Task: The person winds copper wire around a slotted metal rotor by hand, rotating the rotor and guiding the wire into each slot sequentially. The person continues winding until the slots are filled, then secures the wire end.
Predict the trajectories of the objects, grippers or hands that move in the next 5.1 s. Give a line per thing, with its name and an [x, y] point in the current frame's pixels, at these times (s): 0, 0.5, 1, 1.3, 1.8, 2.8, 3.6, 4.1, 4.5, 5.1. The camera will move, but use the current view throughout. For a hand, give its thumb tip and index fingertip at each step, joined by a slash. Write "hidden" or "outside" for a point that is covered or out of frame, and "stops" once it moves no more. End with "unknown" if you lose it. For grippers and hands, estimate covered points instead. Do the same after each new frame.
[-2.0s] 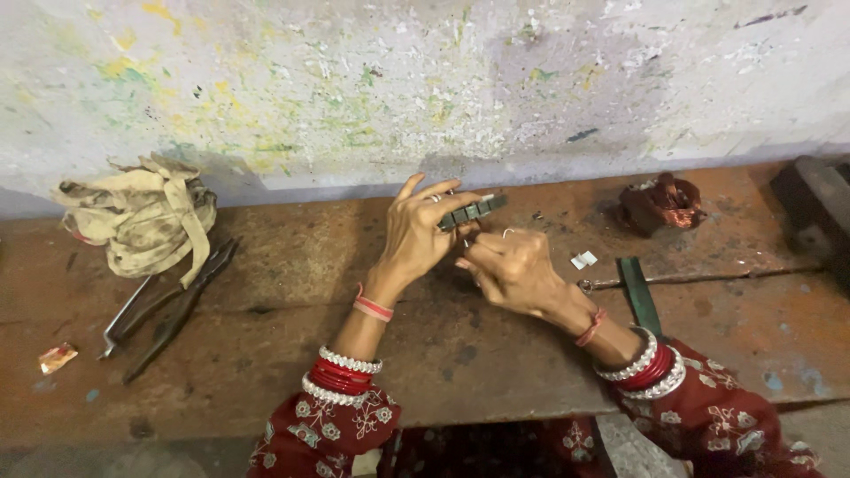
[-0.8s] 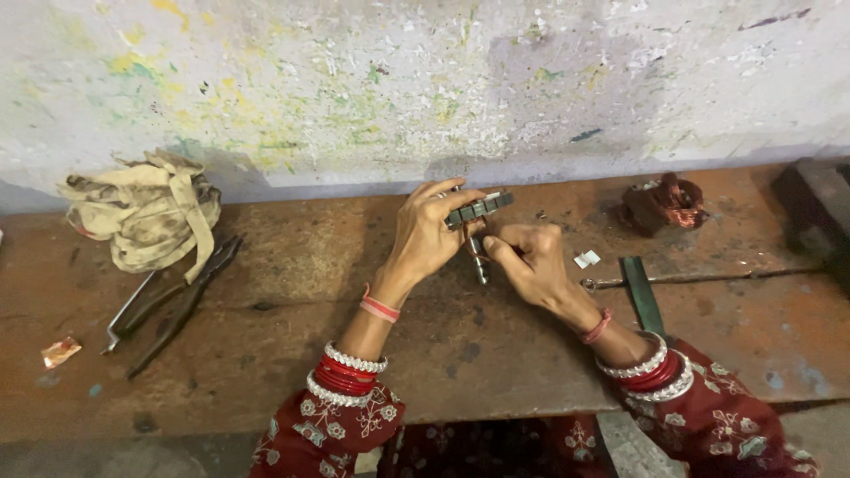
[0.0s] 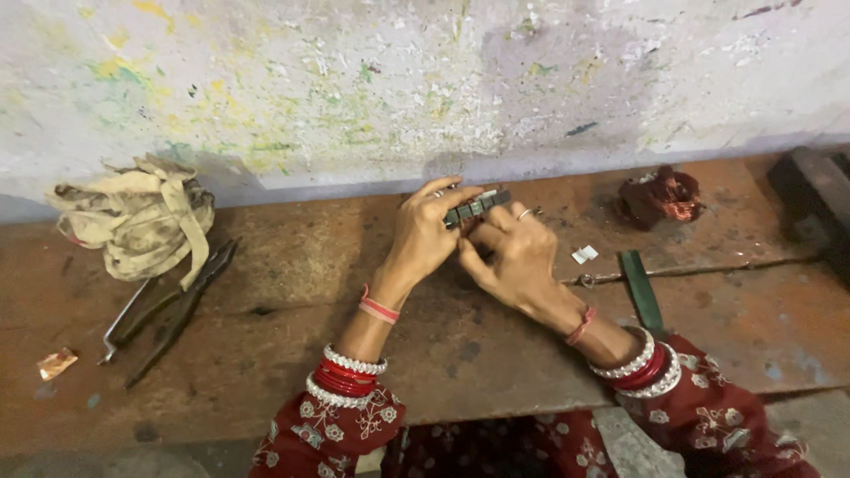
right hand: [462, 244]/[478, 245] [472, 255]/[494, 257] [473, 265]/[483, 241] [461, 259]/[481, 244] [467, 268]/[483, 251] [482, 238]/[498, 250] [489, 229]/[493, 236] [486, 224]/[486, 219] [488, 218]/[493, 222] [490, 217]/[496, 219]

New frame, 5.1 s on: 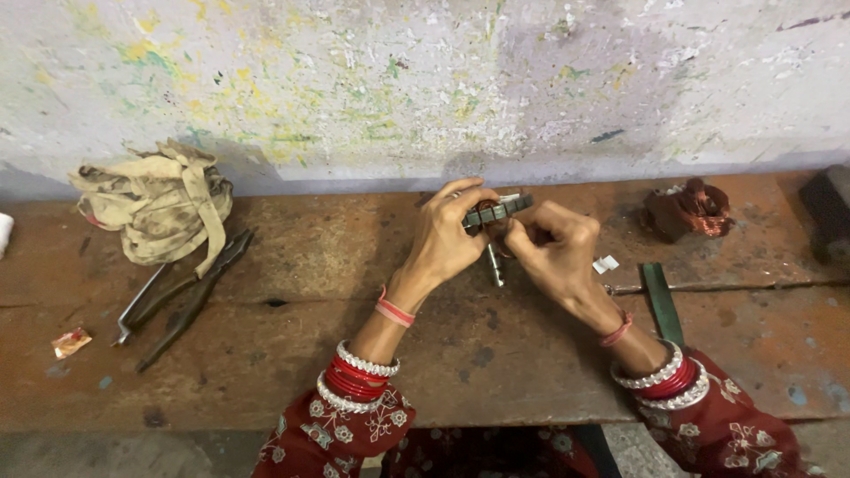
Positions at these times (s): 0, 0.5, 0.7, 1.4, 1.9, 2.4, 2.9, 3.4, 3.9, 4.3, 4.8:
loop of copper wire: [499, 232] [506, 224] [506, 225] [510, 215] [499, 208] [496, 200] [476, 194] [476, 200] [524, 178] [547, 175] [533, 176]
left hand: [493, 225]/[493, 199] [483, 230]/[495, 198] [481, 226]/[497, 199] [485, 206]/[492, 191] [482, 199]/[487, 189] [484, 201]/[490, 189] [462, 187]/[474, 184] [451, 194]/[460, 186] [503, 219]/[503, 193] [506, 221]/[506, 195] [511, 224]/[503, 188]
right hand: [515, 221]/[520, 224] [523, 209]/[522, 215] [513, 227]/[515, 226] [523, 202]/[517, 209] [504, 187]/[499, 187] [519, 186]/[507, 184] [495, 217]/[498, 195] [493, 221]/[501, 197] [538, 202]/[523, 180] [525, 180]/[530, 192] [559, 168]/[549, 177]

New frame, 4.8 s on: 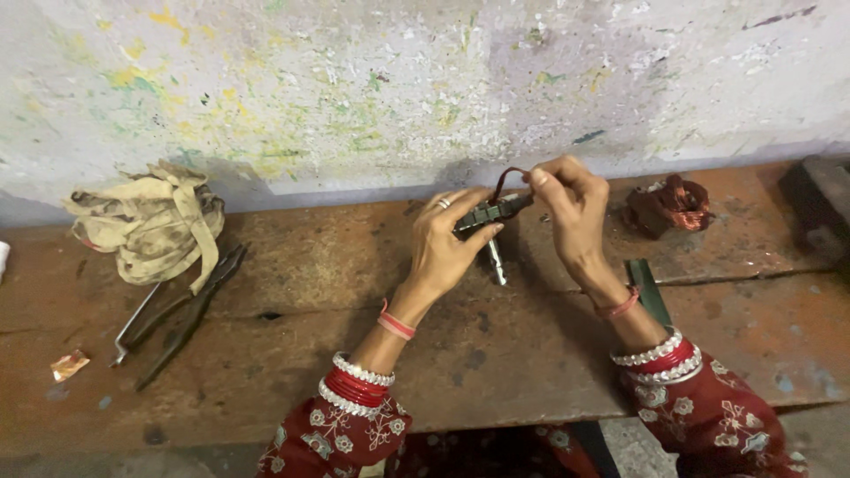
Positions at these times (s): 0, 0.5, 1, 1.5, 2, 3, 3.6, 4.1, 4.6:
loop of copper wire: [514, 181] [511, 193] [515, 206] [518, 198] [516, 210] [518, 215] [500, 230] [501, 236] [499, 252]
left hand: [495, 228]/[486, 194] [490, 224]/[486, 196] [490, 223]/[487, 196] [491, 228]/[484, 195] [489, 224]/[486, 196] [495, 230]/[490, 196] [484, 224]/[488, 200] [479, 226]/[482, 206] [476, 231]/[487, 202]
right hand: [538, 172]/[530, 181] [517, 192]/[530, 212] [531, 188]/[524, 171] [494, 192]/[508, 190] [500, 184]/[517, 205] [525, 220]/[529, 192] [504, 239]/[516, 245] [522, 235]/[520, 243] [491, 228]/[502, 258]

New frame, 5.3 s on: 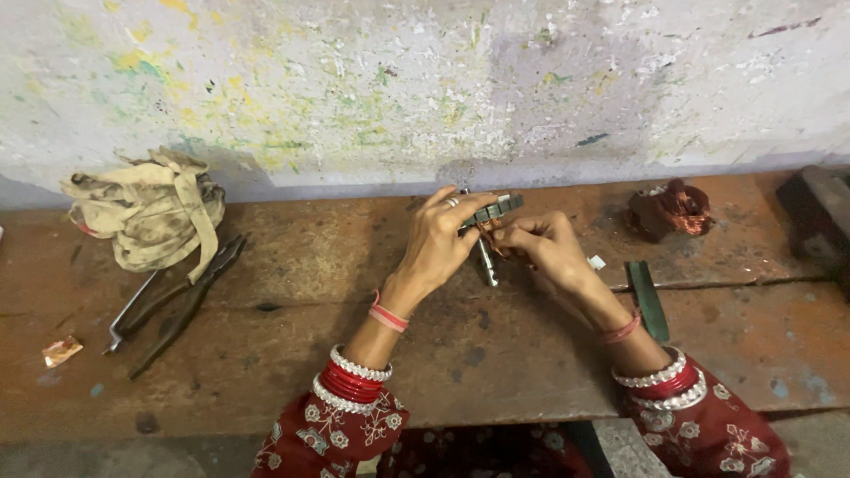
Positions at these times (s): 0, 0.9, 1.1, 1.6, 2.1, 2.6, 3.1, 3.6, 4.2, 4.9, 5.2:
loop of copper wire: [499, 243] [505, 249] [504, 248] [504, 244] [508, 246] [506, 254] [507, 258] [502, 257] [505, 242] [503, 212] [489, 187]
left hand: [482, 226]/[494, 198] [480, 226]/[496, 195] [481, 226]/[496, 197] [481, 227]/[497, 198] [480, 226]/[496, 199] [480, 225]/[495, 199] [484, 224]/[495, 198] [482, 225]/[492, 198] [477, 228]/[492, 193] [468, 239]/[481, 181] [466, 191]/[475, 174]
right hand: [504, 235]/[504, 252] [504, 226]/[508, 244] [499, 227]/[499, 238] [520, 260]/[530, 282] [533, 273]/[523, 282] [531, 269]/[526, 283] [542, 213]/[526, 229] [501, 234]/[502, 244] [507, 213]/[511, 207] [512, 193]/[515, 193] [500, 172]/[506, 172]

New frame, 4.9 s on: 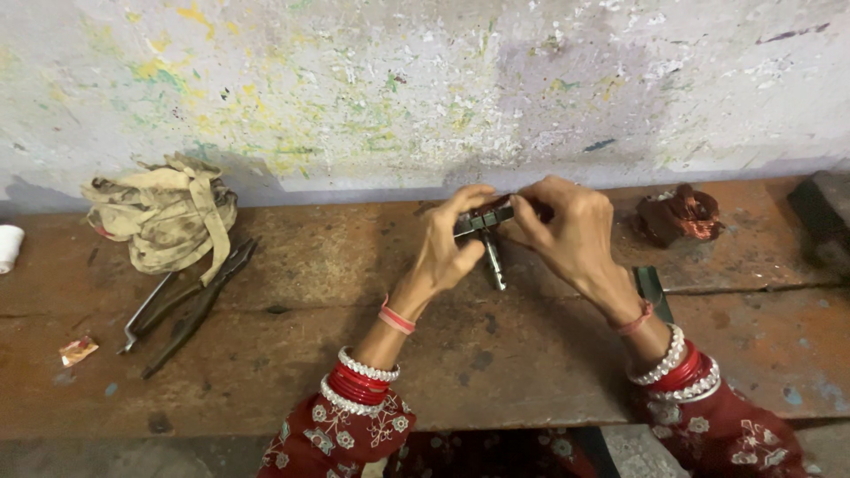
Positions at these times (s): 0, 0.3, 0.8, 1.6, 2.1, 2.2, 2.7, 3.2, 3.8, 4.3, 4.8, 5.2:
loop of copper wire: [510, 215] [496, 190] [493, 205] [495, 206] [511, 215] [514, 216] [525, 221] [516, 212] [529, 217] [520, 213] [520, 208] [530, 224]
left hand: [475, 242]/[488, 185] [472, 195]/[482, 178] [483, 201]/[490, 195] [497, 221]/[489, 209] [515, 239]/[501, 194] [511, 235]/[497, 197] [496, 231]/[501, 198] [496, 229]/[494, 202] [496, 230]/[500, 198] [495, 230]/[496, 202] [493, 230]/[494, 207] [495, 229]/[505, 196]
right hand: [519, 197]/[522, 196] [506, 175]/[512, 176] [499, 185]/[501, 182] [506, 189]/[508, 190] [514, 193]/[515, 193] [511, 198]/[513, 196] [520, 173]/[526, 185] [491, 210]/[500, 199] [508, 207]/[512, 211] [492, 210]/[503, 200] [490, 200]/[500, 197] [508, 216]/[511, 209]

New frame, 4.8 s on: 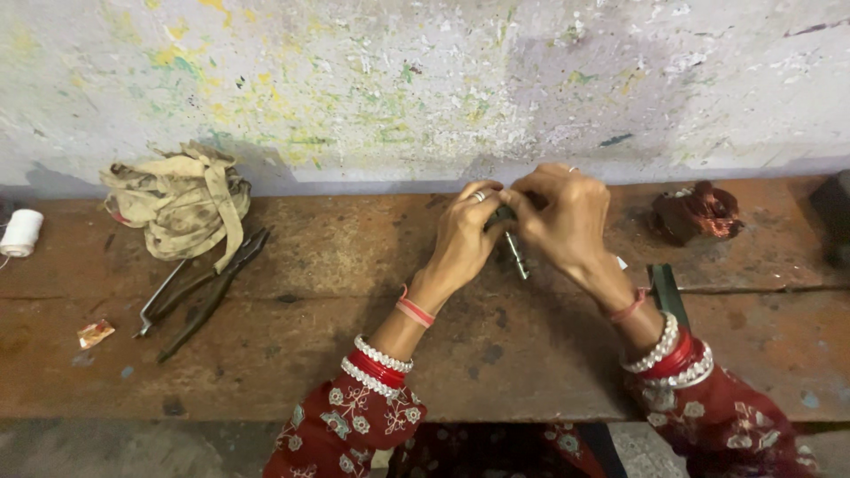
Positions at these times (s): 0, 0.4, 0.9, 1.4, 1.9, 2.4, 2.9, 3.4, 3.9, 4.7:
loop of copper wire: [534, 202] [544, 219] [535, 234] [533, 227] [535, 237] [532, 231] [523, 232] [520, 231] [522, 235] [521, 242]
left hand: [506, 224]/[507, 200] [508, 223]/[519, 190] [506, 227]/[520, 191] [503, 225]/[520, 189] [496, 227]/[515, 195] stops
right hand: [504, 193]/[514, 191] [522, 210]/[525, 203] [535, 239]/[548, 240] [545, 223]/[557, 241] [570, 220]/[577, 236] [528, 219]/[542, 219] [506, 225]/[518, 223] [521, 235]/[529, 236] [524, 246]/[530, 251] [536, 254]/[534, 274]

